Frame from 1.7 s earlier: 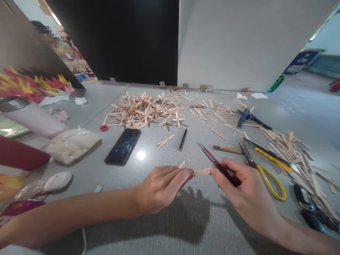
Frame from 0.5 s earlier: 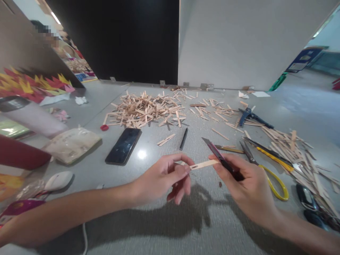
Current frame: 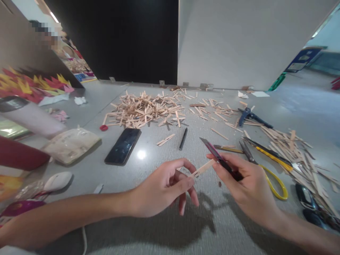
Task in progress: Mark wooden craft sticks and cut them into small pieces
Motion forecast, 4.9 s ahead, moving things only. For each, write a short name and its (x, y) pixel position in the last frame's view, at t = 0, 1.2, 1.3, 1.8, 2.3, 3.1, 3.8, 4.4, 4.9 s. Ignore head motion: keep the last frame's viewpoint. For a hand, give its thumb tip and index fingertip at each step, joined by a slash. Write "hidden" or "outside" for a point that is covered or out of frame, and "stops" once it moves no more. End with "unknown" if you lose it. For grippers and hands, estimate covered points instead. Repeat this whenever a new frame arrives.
purple craft knife: (219, 158) (214, 156) (211, 156) (210, 159) (220, 178) stops
notched wooden craft stick: (203, 169) (196, 163) (191, 157) (180, 145) (176, 152) (171, 141) (188, 147) (188, 159) (189, 154)
notched wooden template stick: (166, 140) (166, 140) (166, 140) (166, 140) (166, 140) (170, 139) (187, 145) (191, 155) (196, 149)
left hand: (205, 178)/(195, 180) (193, 167)/(187, 181) (187, 163)/(182, 176) (175, 151)/(176, 151) (166, 153)/(167, 151) (162, 141)/(160, 145) (185, 152)/(178, 153) (186, 151)/(179, 158) (183, 151)/(184, 155)
right hand: (212, 163)/(203, 161) (209, 158)/(203, 151) (207, 158)/(203, 148) (206, 169)/(199, 165) (227, 198)/(217, 187) (227, 195)/(217, 185) (227, 189)/(212, 184) (227, 191)/(214, 186) (225, 194)/(215, 186)

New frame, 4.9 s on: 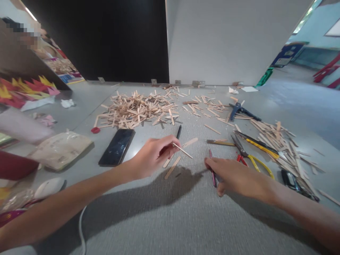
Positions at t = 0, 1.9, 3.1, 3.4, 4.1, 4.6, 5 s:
purple craft knife: (212, 169) (212, 169) (212, 169) (212, 169) (194, 167) (202, 174) (201, 165)
notched wooden craft stick: (183, 150) (190, 154) (190, 166) (186, 170) stops
notched wooden template stick: (188, 144) hidden (170, 151) stops
marked wooden craft stick: (168, 161) (168, 161) (171, 161) (171, 141) (160, 134) (166, 133) (171, 140)
right hand: (219, 185)/(210, 178) (204, 157)/(202, 169) (204, 165)/(200, 174) unknown

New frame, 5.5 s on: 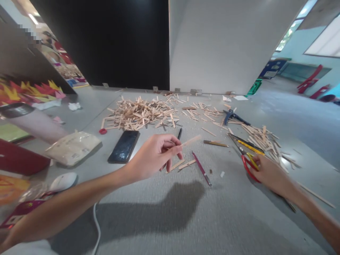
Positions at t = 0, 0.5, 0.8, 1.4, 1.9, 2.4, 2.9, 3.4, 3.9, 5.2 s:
red and yellow handled scissors: (248, 159) (246, 196) (233, 199) (228, 195) (226, 197) (225, 198) (224, 197) stops
marked wooden craft stick: (190, 141) (218, 140) (228, 161) (230, 168) (229, 169) (228, 172) (226, 172) (226, 171) (227, 165) (225, 170)
left hand: (182, 147)/(180, 155) (202, 142)/(202, 147) (212, 161)/(207, 173) (215, 171)/(211, 185) (214, 174)/(210, 187) (220, 180)/(211, 190) (217, 179)/(211, 188) (215, 178)/(210, 187) (215, 171)/(210, 181) (213, 173)/(210, 184)
right hand: (242, 165)/(250, 167) (251, 212)/(211, 191) (234, 229)/(206, 190) (223, 229)/(203, 190) (220, 219)/(205, 194) (214, 209)/(208, 216) (215, 203)/(210, 217) (215, 203)/(210, 217) (219, 208)/(204, 210) (211, 201)/(208, 216)

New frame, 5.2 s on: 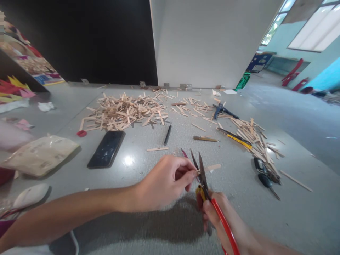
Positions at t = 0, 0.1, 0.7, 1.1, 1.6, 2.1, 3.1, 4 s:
marked wooden craft stick: (210, 169) (209, 168) (203, 150) (200, 141) (200, 144) (202, 150) (212, 170) (208, 157)
left hand: (199, 172)/(197, 183) (198, 171)/(196, 182) (191, 155)/(188, 167) (186, 147)/(187, 157) (184, 144)/(190, 153) (189, 147)/(190, 158) (196, 170)/(193, 186) (194, 157)/(192, 173)
right hand: (199, 200)/(197, 214) (200, 198)/(197, 215) (206, 201)/(197, 208) (202, 201)/(200, 210) (204, 200)/(202, 211) (213, 210)/(197, 204) (208, 207)/(198, 210) (217, 210)/(199, 213)

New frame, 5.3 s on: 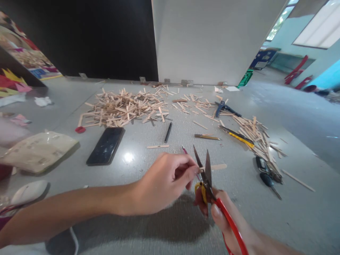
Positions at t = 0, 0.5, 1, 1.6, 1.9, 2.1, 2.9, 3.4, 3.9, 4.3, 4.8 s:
red and yellow handled scissors: hidden (212, 195) (213, 195) (211, 199) (211, 199) (211, 197) (215, 190) (227, 161) stops
notched wooden template stick: (158, 146) (158, 146) (158, 146) (158, 146) (158, 146) (158, 146) (158, 146) (158, 146) (158, 146) (164, 146) (170, 149)
marked wooden craft stick: (214, 167) (213, 167) (213, 165) (214, 167) (214, 167) (214, 168) (208, 156) (207, 177) (189, 154) (179, 147) (178, 155)
left hand: (198, 166)/(196, 182) (198, 168)/(194, 184) (197, 164)/(193, 183) (200, 166)/(195, 183) (199, 169)/(194, 185) (198, 169)/(193, 185) (195, 157)/(193, 174) (194, 178)/(191, 190) (169, 152)/(173, 152) (150, 154)/(159, 152) (166, 156)/(170, 155)

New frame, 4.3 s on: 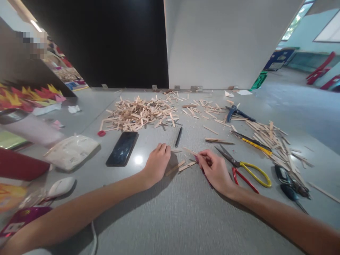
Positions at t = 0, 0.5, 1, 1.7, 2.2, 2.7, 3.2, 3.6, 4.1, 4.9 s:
notched wooden template stick: (175, 151) (182, 154) (181, 153) (182, 154) (188, 158) (188, 159) (186, 158) (184, 156) (179, 152) (190, 155)
marked wooden craft stick: (190, 152) (189, 160) (189, 162) (191, 162) (186, 164) (188, 165) (188, 167) (187, 165) (186, 162) (190, 171)
left hand: (162, 158)/(169, 157) (178, 161)/(181, 160) (179, 161)/(183, 159) (181, 163)/(187, 154) (188, 167)/(189, 156) (183, 166)/(188, 159) (181, 166)/(186, 161) (180, 164)/(185, 158) (179, 158)/(181, 157) (180, 163)/(188, 163)
right hand: (195, 154)/(197, 162) (195, 161)/(197, 168) (195, 164)/(198, 170) (198, 165)/(200, 171) (195, 166)/(194, 170) (192, 168)/(192, 172) (189, 170)/(188, 173) (191, 170)/(187, 170) (192, 166)/(188, 168) (204, 155)/(202, 156)

